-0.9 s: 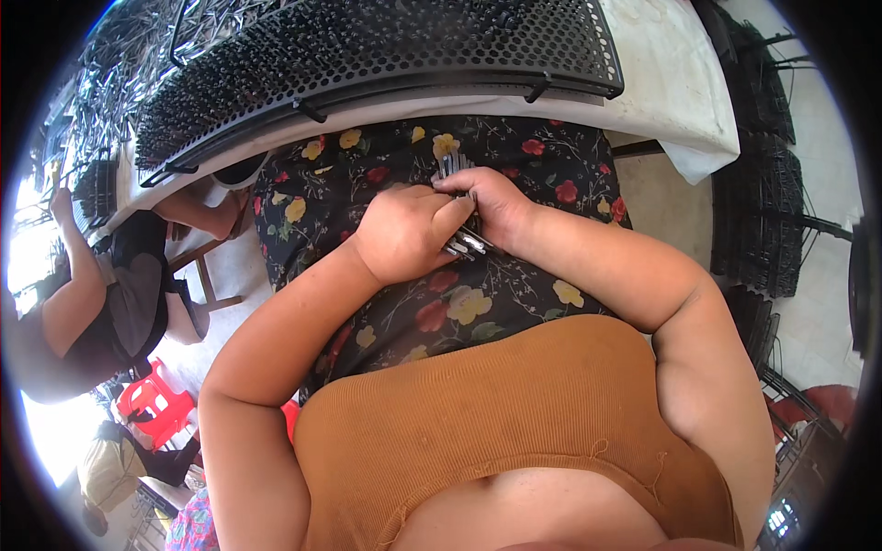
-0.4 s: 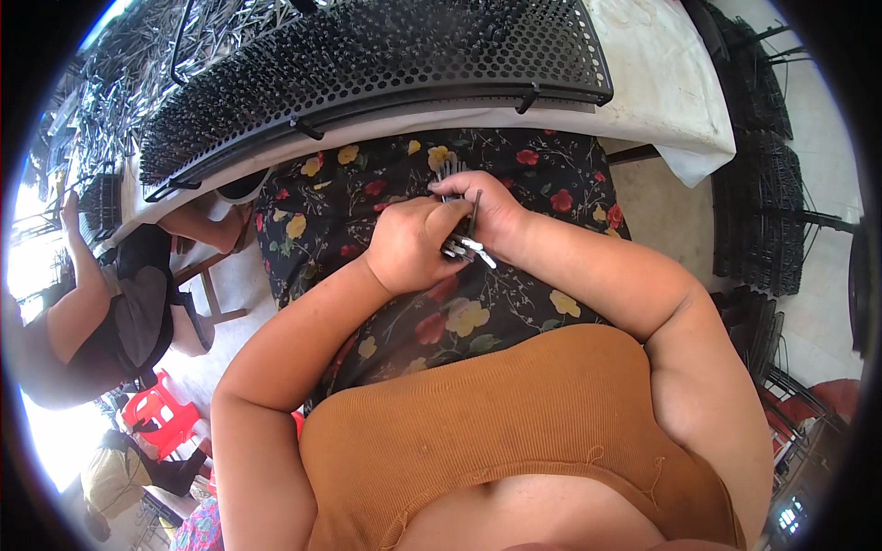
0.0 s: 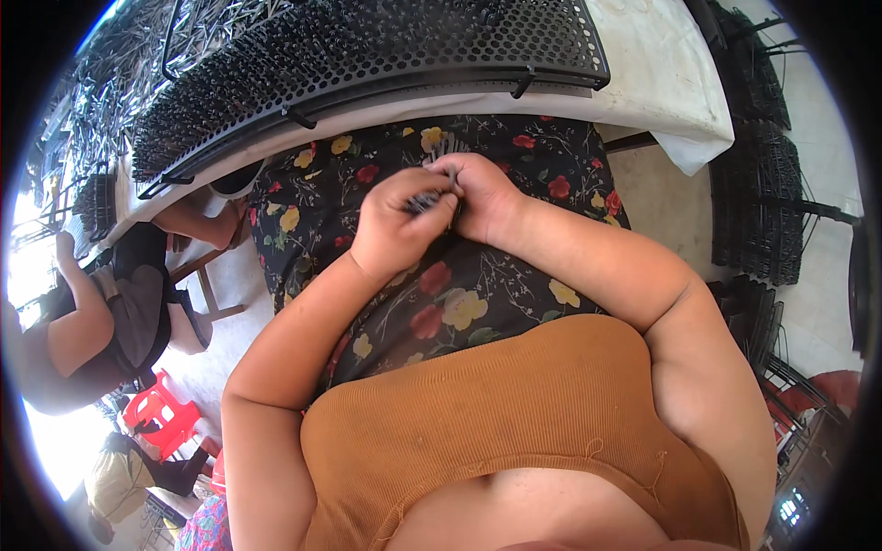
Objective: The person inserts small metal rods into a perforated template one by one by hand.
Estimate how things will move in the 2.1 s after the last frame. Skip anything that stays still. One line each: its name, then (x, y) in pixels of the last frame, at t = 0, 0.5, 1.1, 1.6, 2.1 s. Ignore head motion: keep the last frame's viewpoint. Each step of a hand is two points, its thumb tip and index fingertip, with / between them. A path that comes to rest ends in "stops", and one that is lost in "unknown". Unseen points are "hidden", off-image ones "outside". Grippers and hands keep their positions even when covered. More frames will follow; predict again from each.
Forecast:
bundle of small metal rods: (446, 186) (447, 174) (418, 198) (393, 194) (340, 186)
left hand: (451, 202)/(450, 190) (409, 202)/(420, 205) (453, 212)/(403, 186) (424, 200)/(391, 178) (369, 186)/(353, 164)
right hand: (428, 165)/(429, 170) (428, 181)/(424, 164) (414, 162)/(395, 183) (393, 201)/(371, 187) (419, 207)/(396, 147)

